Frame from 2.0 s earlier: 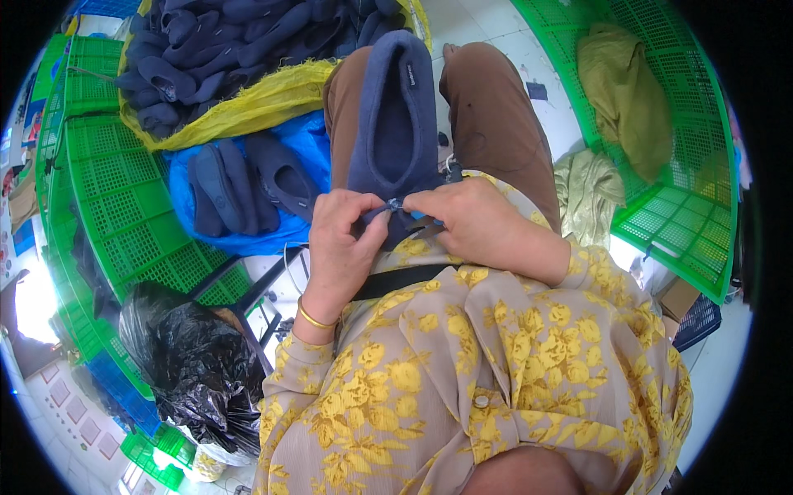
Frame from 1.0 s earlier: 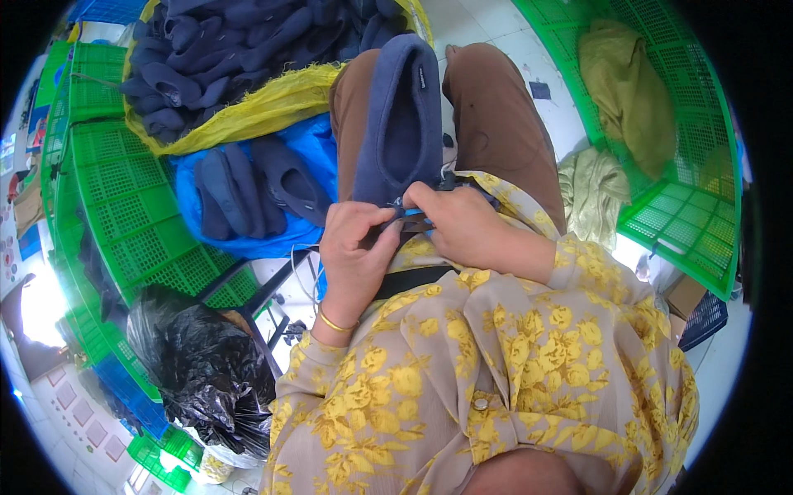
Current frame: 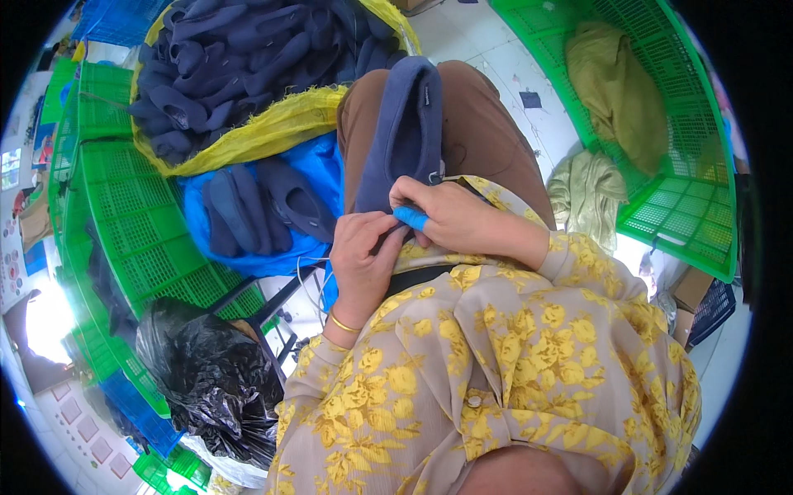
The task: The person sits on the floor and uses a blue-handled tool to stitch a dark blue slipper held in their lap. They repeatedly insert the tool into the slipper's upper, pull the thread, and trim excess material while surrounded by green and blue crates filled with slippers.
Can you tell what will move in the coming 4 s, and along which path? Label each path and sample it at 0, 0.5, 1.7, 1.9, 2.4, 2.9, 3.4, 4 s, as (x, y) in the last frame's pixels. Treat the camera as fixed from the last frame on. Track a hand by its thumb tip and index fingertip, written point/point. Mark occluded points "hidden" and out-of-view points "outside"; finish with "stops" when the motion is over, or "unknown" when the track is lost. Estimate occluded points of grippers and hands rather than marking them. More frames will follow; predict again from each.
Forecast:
dark blue slipper with bow: (399, 148) (410, 116) (426, 190) (426, 190) (426, 190) (452, 193) (455, 192) (446, 191)
black thread snips: hidden hidden (523, 188) (524, 188) (540, 199) (564, 212) (562, 191) (556, 155)
left hand: (399, 230)/(394, 220) (404, 226)/(401, 217) (369, 127)/(363, 121) (375, 126)/(365, 120) (293, 95)/(296, 96) (460, 151)/(452, 151) (451, 147)/(445, 151) (444, 142)/(442, 150)
right hand: (409, 216)/(403, 207) (375, 149)/(370, 147) (493, 187)/(491, 185) (494, 189)/(493, 188) (512, 200)/(509, 195) (542, 211)/(540, 206) (619, 254)/(617, 256) (514, 142)/(523, 169)

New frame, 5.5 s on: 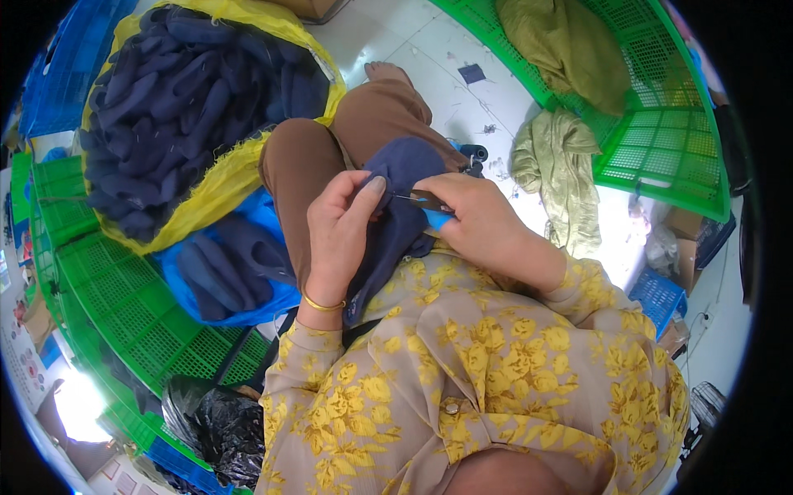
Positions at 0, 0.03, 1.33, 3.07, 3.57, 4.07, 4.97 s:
dark blue slipper with bow: (392, 225) (392, 226) (390, 230) (399, 211) (402, 207) (401, 210) (393, 216)
black thread snips: (429, 202) (429, 202) (424, 204) hidden hidden hidden (504, 116)
left hand: (379, 181)/(381, 184) (380, 181)/(381, 184) (379, 185)/(388, 187) (389, 170)/(389, 175) (379, 173)/(374, 169) (404, 190)/(382, 191) (358, 204)/(365, 202)

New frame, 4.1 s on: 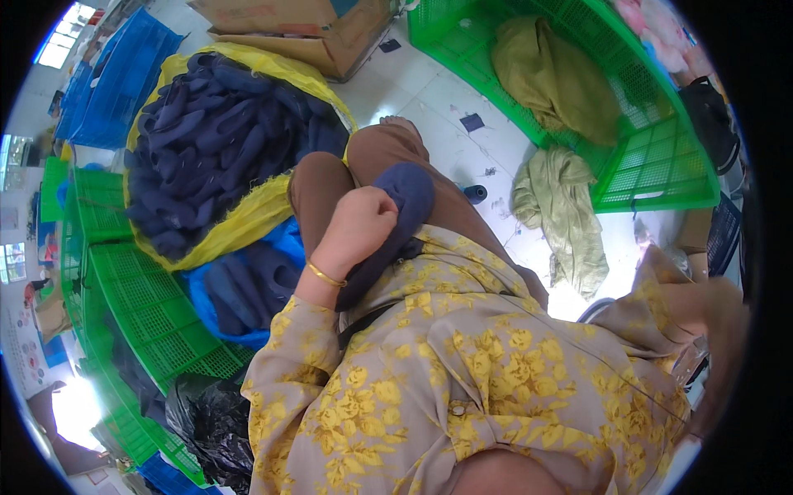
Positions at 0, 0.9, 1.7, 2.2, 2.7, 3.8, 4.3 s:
dark blue slipper with bow: (399, 225) (389, 226) (400, 222) (396, 219) (403, 216) (392, 206) (401, 213)
black thread snips: hidden (483, 145) (567, 194) hidden hidden hidden (557, 160)
left hand: (402, 210)/(385, 213) (362, 216)/(368, 215) (390, 206)/(367, 208) (379, 199)/(365, 203) (399, 211)/(391, 215) (396, 220)/(397, 222) (389, 215)/(384, 213)

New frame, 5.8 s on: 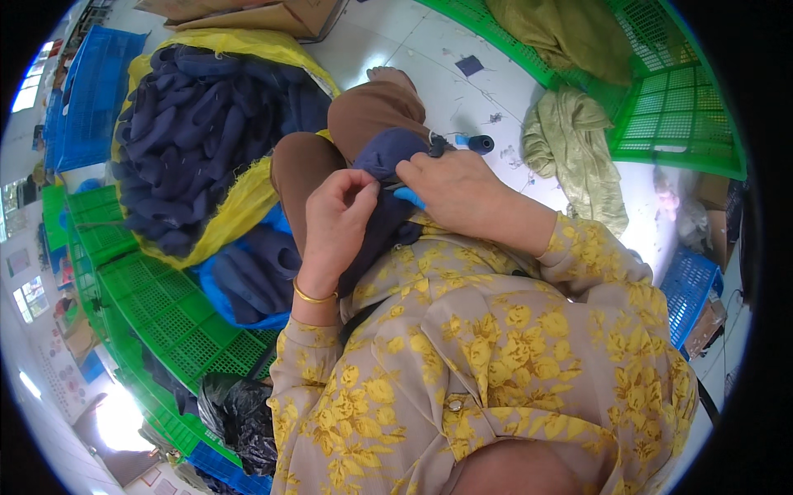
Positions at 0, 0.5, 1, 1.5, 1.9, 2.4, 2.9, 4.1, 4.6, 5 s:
dark blue slipper with bow: (384, 204) (378, 211) (368, 209) (289, 197) (290, 196) (274, 209) hidden hidden hidden hidden
dark blue slipper: hidden hidden hidden hidden hidden hidden hidden (354, 190) (342, 206) (342, 206)
black thread snips: (399, 186) (413, 176) (441, 175) (395, 157) (305, 136) (362, 116) (392, 99) (445, 195) (619, 111) (533, 148)
dark blue fabric bow: hidden hidden hidden hidden hidden hidden hidden (386, 231) (300, 273) (306, 220)
left hand: (372, 186)/(370, 185) (367, 200)/(359, 193) (344, 289)/(348, 275) (345, 249)/(343, 241) (352, 247)/(343, 243) (338, 277)/(317, 265) (153, 309)/(152, 312) (325, 248)/(324, 226) (275, 273)/(282, 267) (293, 234)/(285, 213)
right hand: (424, 191)/(419, 177) (422, 183)/(425, 164) (440, 183)/(423, 174) (381, 172)/(379, 166) (298, 154)/(302, 142) (350, 127)/(348, 123) (378, 112)/(379, 108) (414, 222)/(419, 218) (555, 154)/(543, 118) unknown

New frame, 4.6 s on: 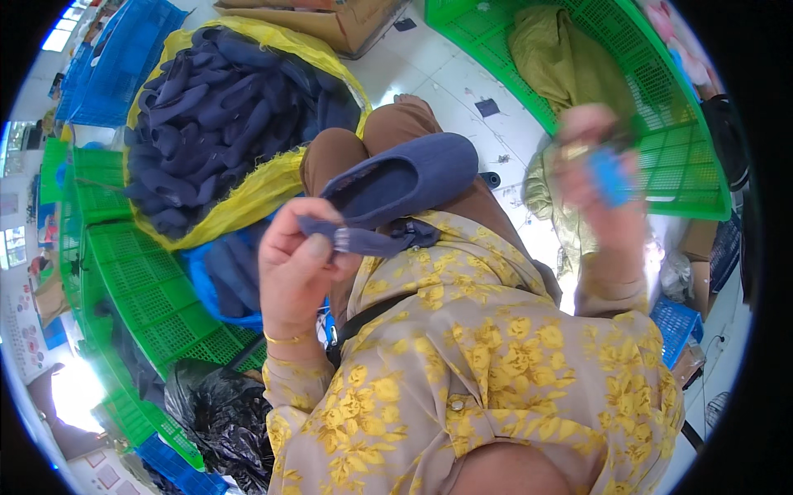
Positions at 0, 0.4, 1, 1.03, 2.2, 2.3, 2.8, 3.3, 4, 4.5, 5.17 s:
black thread snips: (616, 139) (554, 161) (467, 194) (465, 195) (450, 231) (463, 222) (464, 275) (457, 280) (468, 282) (462, 279) (473, 283)
dark blue fabric bow: (347, 238) (353, 197) (408, 210) (407, 213) (393, 256) (395, 262) (400, 272) (400, 274) (403, 274) (410, 285) (418, 289)
left hand: (323, 234)/(330, 230) (338, 208)/(334, 188) (399, 224)/(392, 208) (401, 224)/(397, 211) (385, 264)/(384, 243) (388, 269)/(388, 247) (393, 280)/(393, 259) (389, 282)/(392, 259) (391, 281)/(393, 260) (407, 292)/(402, 273) (413, 292)/(413, 277)

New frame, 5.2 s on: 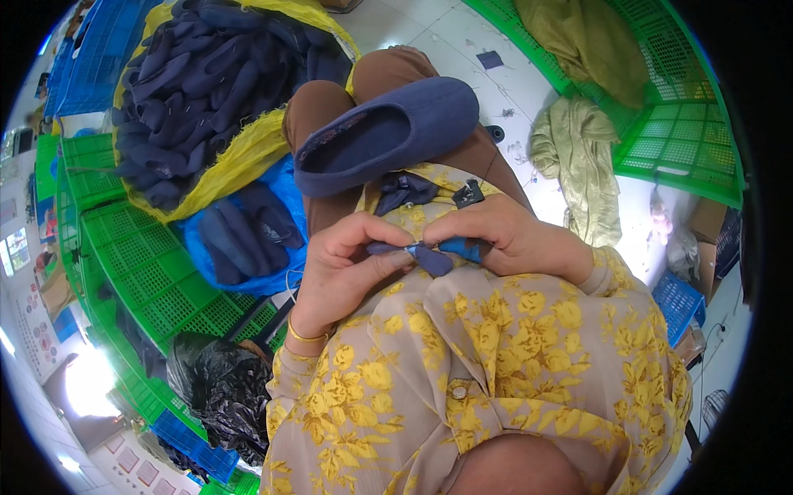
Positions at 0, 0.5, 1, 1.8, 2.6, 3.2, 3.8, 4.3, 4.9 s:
dark blue slipper: (387, 135) (387, 135) (387, 135) (387, 135) (387, 135) (387, 135) (408, 128) (386, 146) (388, 149)
black thread snips: (475, 246) (472, 247) hidden hidden (509, 149) (522, 132) (530, 121) (467, 128) hidden
dark blue fabric bow: (411, 252) (420, 255) (418, 256) (424, 257) (408, 215) (428, 192) (425, 162) (423, 141) (422, 144)
left hand: (406, 257)/(405, 240) (414, 261)/(415, 244) (414, 262)/(413, 246) (419, 264)/(419, 246) (411, 224)/(412, 207) (421, 185)/(418, 176) (395, 136)/(382, 120) (404, 169)/(401, 151) (414, 133)/(412, 143)
right hand: (468, 249)/(424, 239) (460, 254)/(428, 244) (475, 253)/(429, 245) (443, 255)/(428, 234) (461, 171)/(457, 152) (666, 114)/(664, 105) (493, 125)/(493, 116) (437, 135)/(432, 141) (437, 142)/(440, 131)

